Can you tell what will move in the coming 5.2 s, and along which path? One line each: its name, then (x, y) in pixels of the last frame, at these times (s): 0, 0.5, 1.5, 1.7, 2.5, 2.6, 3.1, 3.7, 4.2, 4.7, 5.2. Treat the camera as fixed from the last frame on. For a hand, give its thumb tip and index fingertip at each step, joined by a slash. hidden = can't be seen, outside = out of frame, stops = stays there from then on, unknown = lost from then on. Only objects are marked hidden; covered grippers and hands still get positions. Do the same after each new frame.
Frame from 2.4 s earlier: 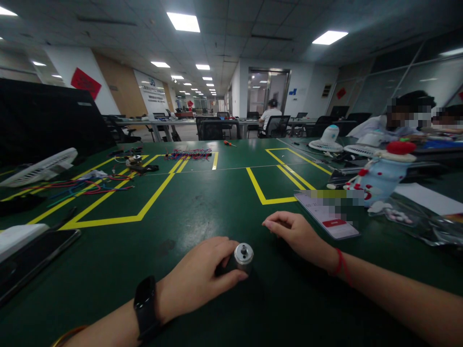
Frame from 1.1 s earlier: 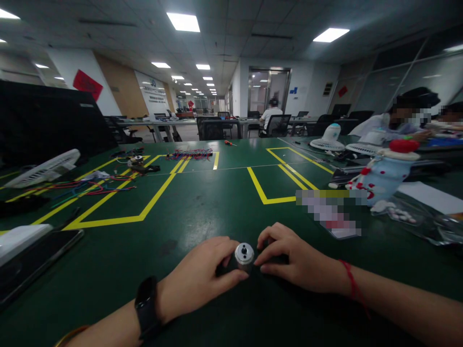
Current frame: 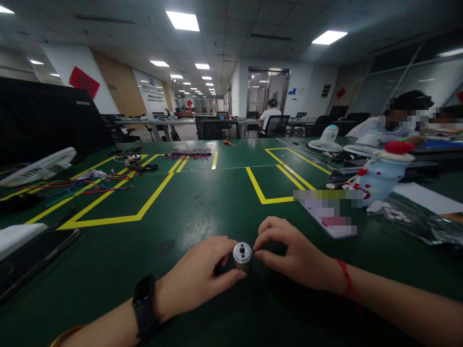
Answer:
small dark metal gear: (254, 253) (242, 251) (244, 248) (244, 248) (258, 266) (261, 265) (261, 265) (242, 249) stops
right hand: (258, 258)/(255, 255) (243, 255)/(239, 252) (268, 214)/(264, 218) (263, 223)/(259, 222) (262, 274)/(256, 267) (262, 264)/(256, 257) (267, 234)/(267, 233) (247, 251)/(242, 248) (258, 236)/(251, 233) (271, 212)/(269, 222) (247, 251)/(244, 246)

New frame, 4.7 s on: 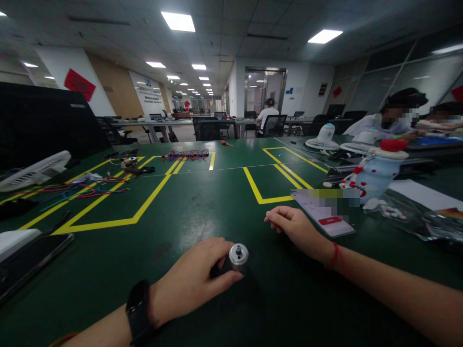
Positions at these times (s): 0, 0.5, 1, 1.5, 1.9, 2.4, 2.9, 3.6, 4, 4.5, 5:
small dark metal gear: (239, 251) (236, 251) (255, 265) (259, 265) (255, 262) (239, 250) (239, 250) (239, 250) (240, 246) (257, 263) (258, 264)
right hand: (267, 213)/(265, 223) (241, 252)/(239, 248) (258, 269)/(256, 266) (270, 213)/(267, 214) (257, 264)/(257, 258) (249, 239)/(244, 237) (265, 215)/(262, 222) (246, 234)/(246, 240) (243, 246)/(243, 246) (261, 259)/(258, 257) (264, 224)/(262, 224)

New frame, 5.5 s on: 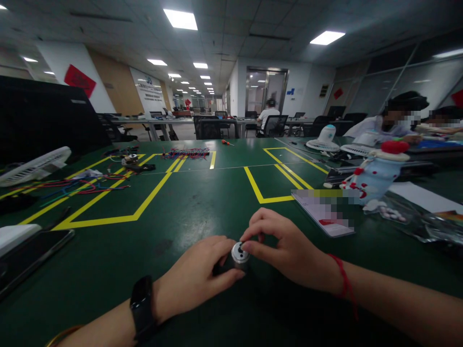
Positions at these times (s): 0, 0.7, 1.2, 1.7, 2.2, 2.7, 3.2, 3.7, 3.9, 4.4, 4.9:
small dark metal gear: (241, 244) (242, 249) (242, 249) (238, 246) (259, 264) (259, 264) (251, 253) (256, 260) (250, 242) (242, 246) (242, 248)
right hand: (245, 246)/(243, 245) (266, 215)/(261, 224) (265, 220)/(261, 228) (242, 247)/(239, 245) (261, 264)/(254, 259) (267, 222)/(266, 226) (253, 259)/(253, 259) (261, 263)/(258, 258) (253, 249)/(251, 246) (249, 249)/(244, 246) (251, 253)/(243, 247)

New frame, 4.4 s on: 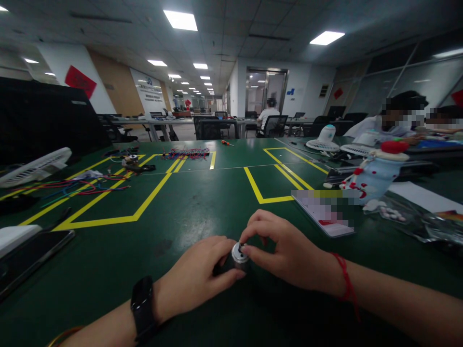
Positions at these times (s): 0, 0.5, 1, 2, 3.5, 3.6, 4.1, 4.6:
small dark metal gear: (241, 247) (242, 248) (241, 249) (254, 251) (240, 248) (240, 247) (241, 249) (239, 246)
right hand: (249, 250)/(243, 247) (250, 253)/(242, 248) (269, 208)/(267, 214) (255, 252)/(253, 251) (244, 253)/(238, 248) (243, 253)/(238, 249) (275, 202)/(271, 212) (242, 249)/(240, 246)

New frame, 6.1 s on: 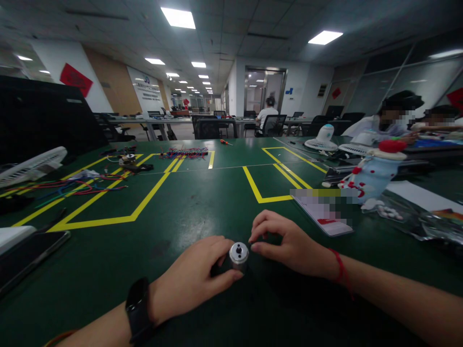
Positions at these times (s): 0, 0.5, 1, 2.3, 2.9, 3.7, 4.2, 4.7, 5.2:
small dark metal gear: (250, 244) (239, 248) (239, 249) (254, 262) (257, 262) (236, 248) (240, 249) (240, 249) (240, 244)
right hand: (253, 253)/(250, 248) (245, 249)/(240, 246) (268, 205)/(267, 213) (258, 263)/(253, 258) (265, 231)/(263, 230) (245, 252)/(235, 251) (267, 208)/(264, 216) (263, 219)/(262, 224) (244, 243)/(244, 244)

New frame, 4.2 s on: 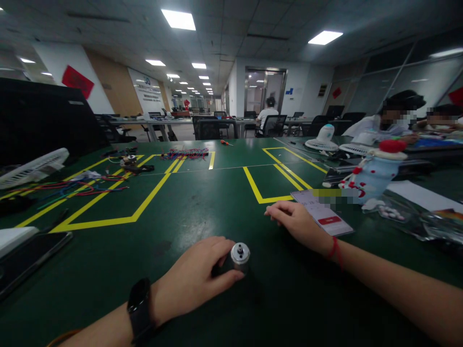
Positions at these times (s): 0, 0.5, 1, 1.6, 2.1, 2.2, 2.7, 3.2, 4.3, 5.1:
small dark metal gear: (240, 249) (240, 249) (241, 244) (258, 266) (258, 266) (258, 266) (244, 243) (240, 241) (240, 250) (255, 263)
right hand: (267, 208)/(265, 216) (263, 219)/(263, 225) (244, 244)/(245, 244) (264, 241)/(263, 240) (269, 216)/(269, 219) (264, 230)/(264, 228) (246, 245)/(245, 247) (240, 242)/(240, 245) (265, 218)/(262, 220) (259, 265)/(256, 261)

